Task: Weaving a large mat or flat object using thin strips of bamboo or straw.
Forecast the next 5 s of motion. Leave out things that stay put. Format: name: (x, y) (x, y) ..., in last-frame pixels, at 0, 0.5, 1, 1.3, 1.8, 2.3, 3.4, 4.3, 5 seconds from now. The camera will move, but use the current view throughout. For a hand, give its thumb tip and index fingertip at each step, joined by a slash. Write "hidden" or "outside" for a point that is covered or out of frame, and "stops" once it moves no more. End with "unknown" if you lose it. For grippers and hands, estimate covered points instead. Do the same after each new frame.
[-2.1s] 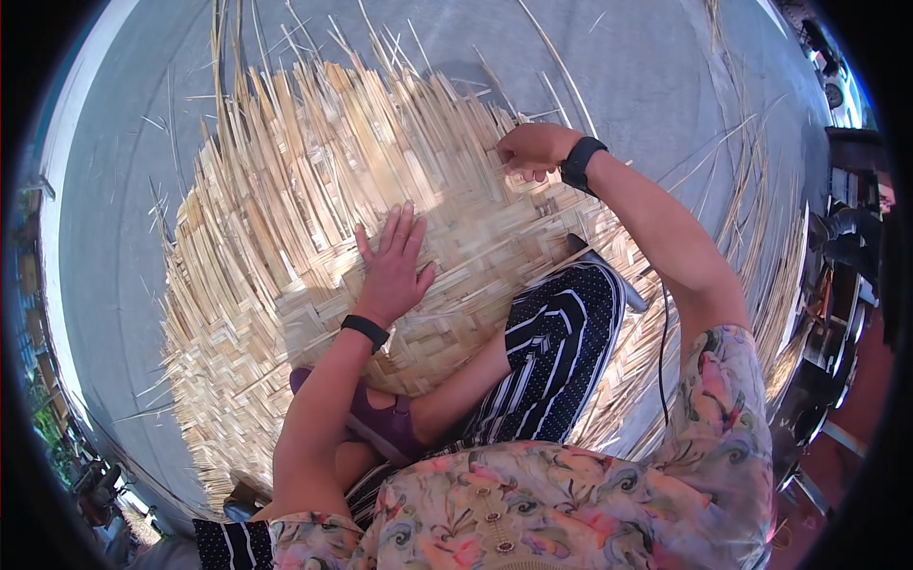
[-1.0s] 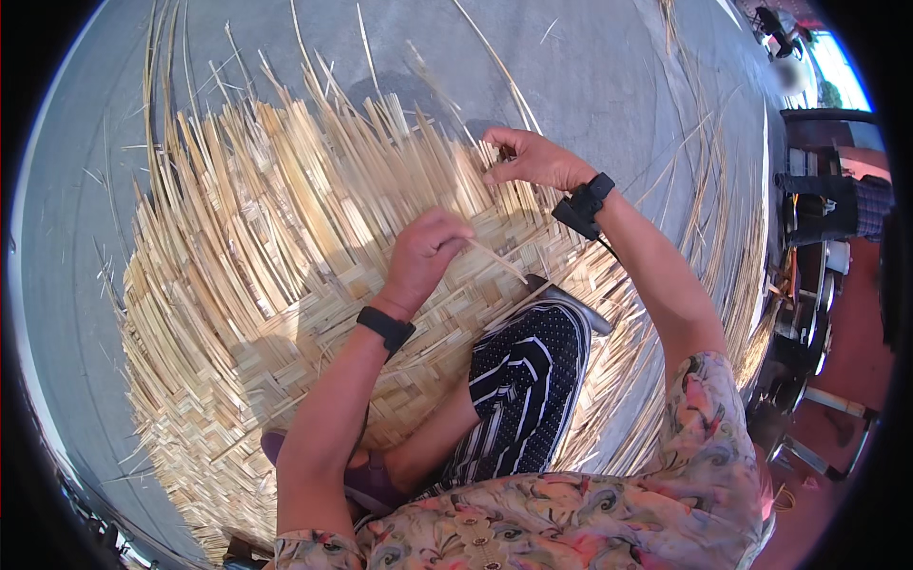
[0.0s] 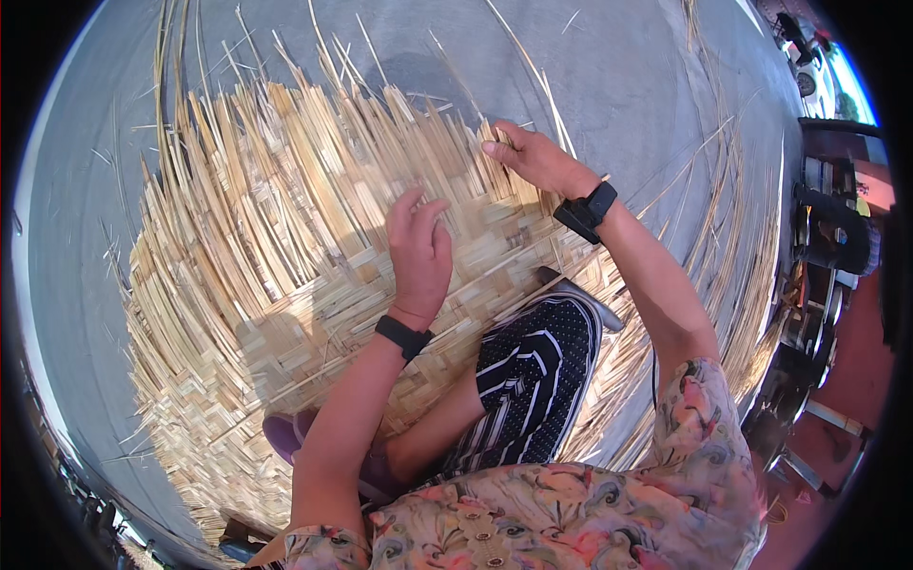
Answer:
long pale reed strip: (685, 167) (685, 167) (685, 167) (685, 167) (677, 173) (185, 332) (215, 308) (242, 309) (294, 314)
left hand: (444, 220)/(441, 189) (488, 298)/(495, 259) (466, 292)/(474, 275) (464, 312)/(466, 303) (432, 298)/(428, 280) (446, 363)/(426, 314) (347, 373)/(336, 346) (377, 354)/(367, 341) (331, 330)/(311, 324)
right hand: (488, 145)/(496, 136) (459, 183)/(483, 151) (467, 185)/(481, 160) (605, 205)/(607, 199) (591, 230)/(591, 241) (508, 352)/(485, 335) (409, 364)/(417, 363) (416, 359)/(427, 347) (557, 394)/(539, 390)

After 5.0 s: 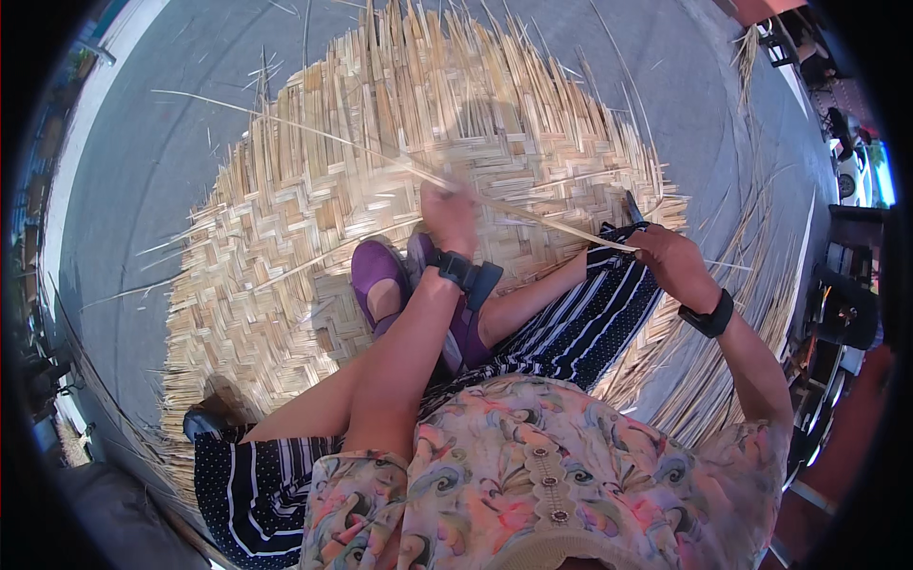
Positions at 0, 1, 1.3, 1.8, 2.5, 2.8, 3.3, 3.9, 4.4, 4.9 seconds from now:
long pale reed strip: (428, 175) (768, 235) (752, 220) (551, 141) (567, 162) (568, 165) (572, 160) (565, 157) (554, 160) (564, 157)
long thin reed strip: (382, 232) (443, 171) (531, 22) (397, 98) (497, 115) (498, 104) (475, 108) (485, 101) (488, 104) (480, 115)
left hand: (466, 189)/(452, 177) (430, 187)/(430, 183) (471, 99)/(470, 105) (370, 75)/(386, 70) (495, 155)/(492, 139) (506, 164)/(500, 147) (505, 167)/(501, 151) (509, 165)/(505, 153) (504, 167)/(502, 156) (509, 167)/(507, 149)
right hand: (649, 253)/(638, 245) (751, 258)/(745, 239) (731, 247)/(719, 231) (546, 220)/(524, 227) (550, 230)/(536, 228) (547, 232)/(540, 229) (549, 226)/(547, 219) (546, 221)/(543, 215) (538, 223)/(535, 218) (537, 219)/(539, 213)

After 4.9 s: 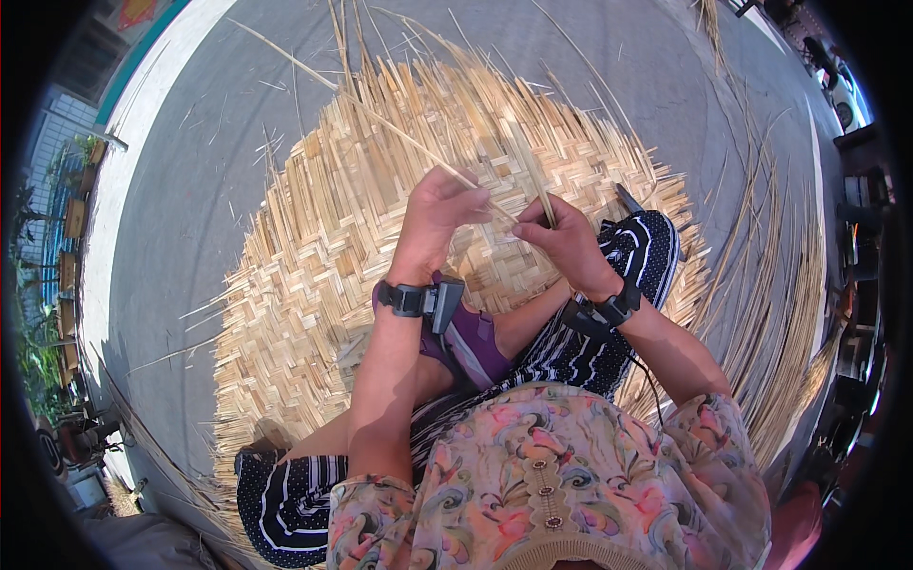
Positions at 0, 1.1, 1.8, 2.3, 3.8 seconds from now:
long pale reed strip: (531, 168) (594, 90) (581, 90) (574, 95) (489, 55)
long thin reed strip: (428, 152) (607, 97) (600, 95) (594, 98) (499, 58)
left hand: (480, 190)/(476, 174) (446, 139)/(437, 141) (449, 157)/(450, 152) (453, 147)/(443, 151) (440, 104)/(460, 115)
right hand: (519, 230)/(521, 225) (589, 168)/(573, 159) (578, 173)/(564, 169) (568, 174)/(554, 170) (499, 120)/(492, 115)

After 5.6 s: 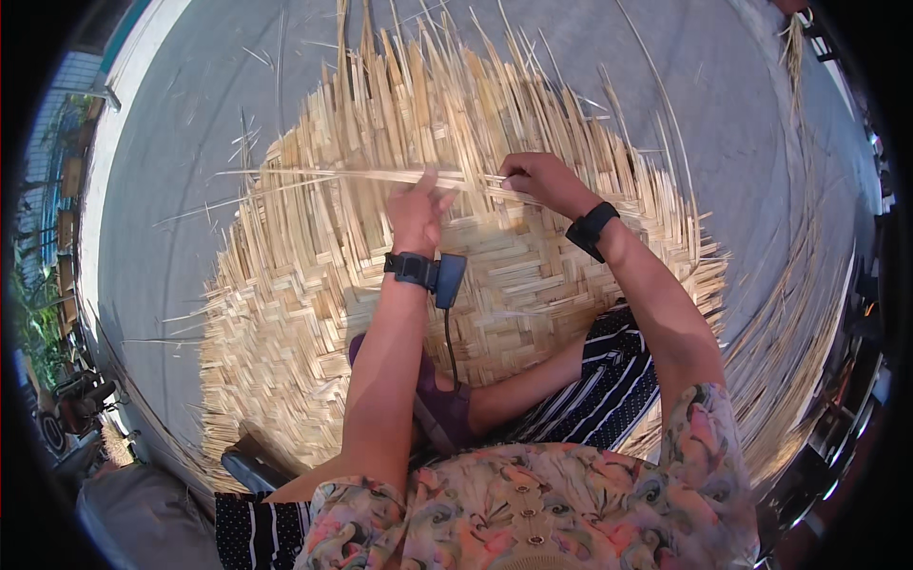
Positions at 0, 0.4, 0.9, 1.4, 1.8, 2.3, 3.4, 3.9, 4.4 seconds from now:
long pale reed strip: (399, 175) (411, 182) (402, 193) (427, 223) (427, 223) (427, 223) (449, 211) (479, 199) (450, 206)
long thin reed strip: (382, 178) (392, 185) (387, 202) (405, 231) (405, 231) (405, 231) (418, 222) (442, 211) (421, 218)
left hand: (433, 168)/(427, 169) (435, 172)/(430, 175) (424, 189)/(412, 183) (504, 214)/(491, 206) (500, 165)/(502, 177) (488, 168)/(498, 174) (475, 218)/(482, 205) (484, 222)/(495, 214) (473, 230)/(484, 226)
right hand: (508, 185)/(512, 179) (514, 185)/(520, 180) (516, 201)/(525, 202) (560, 201)/(549, 170) (544, 149)/(551, 125) (522, 158)/(528, 142) (572, 179)/(572, 171) (557, 181)/(557, 178) (568, 193)/(571, 181)

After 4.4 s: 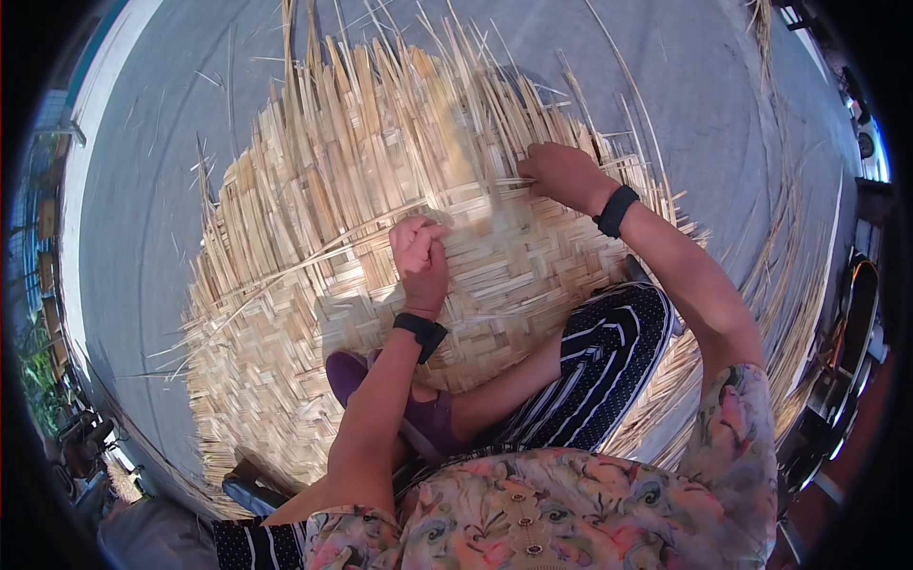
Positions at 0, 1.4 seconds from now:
long thin reed strip: (379, 231) (401, 227)
left hand: (436, 236)/(445, 231) (494, 159)/(502, 170)
right hand: (531, 186)/(534, 174) (558, 128)/(546, 126)

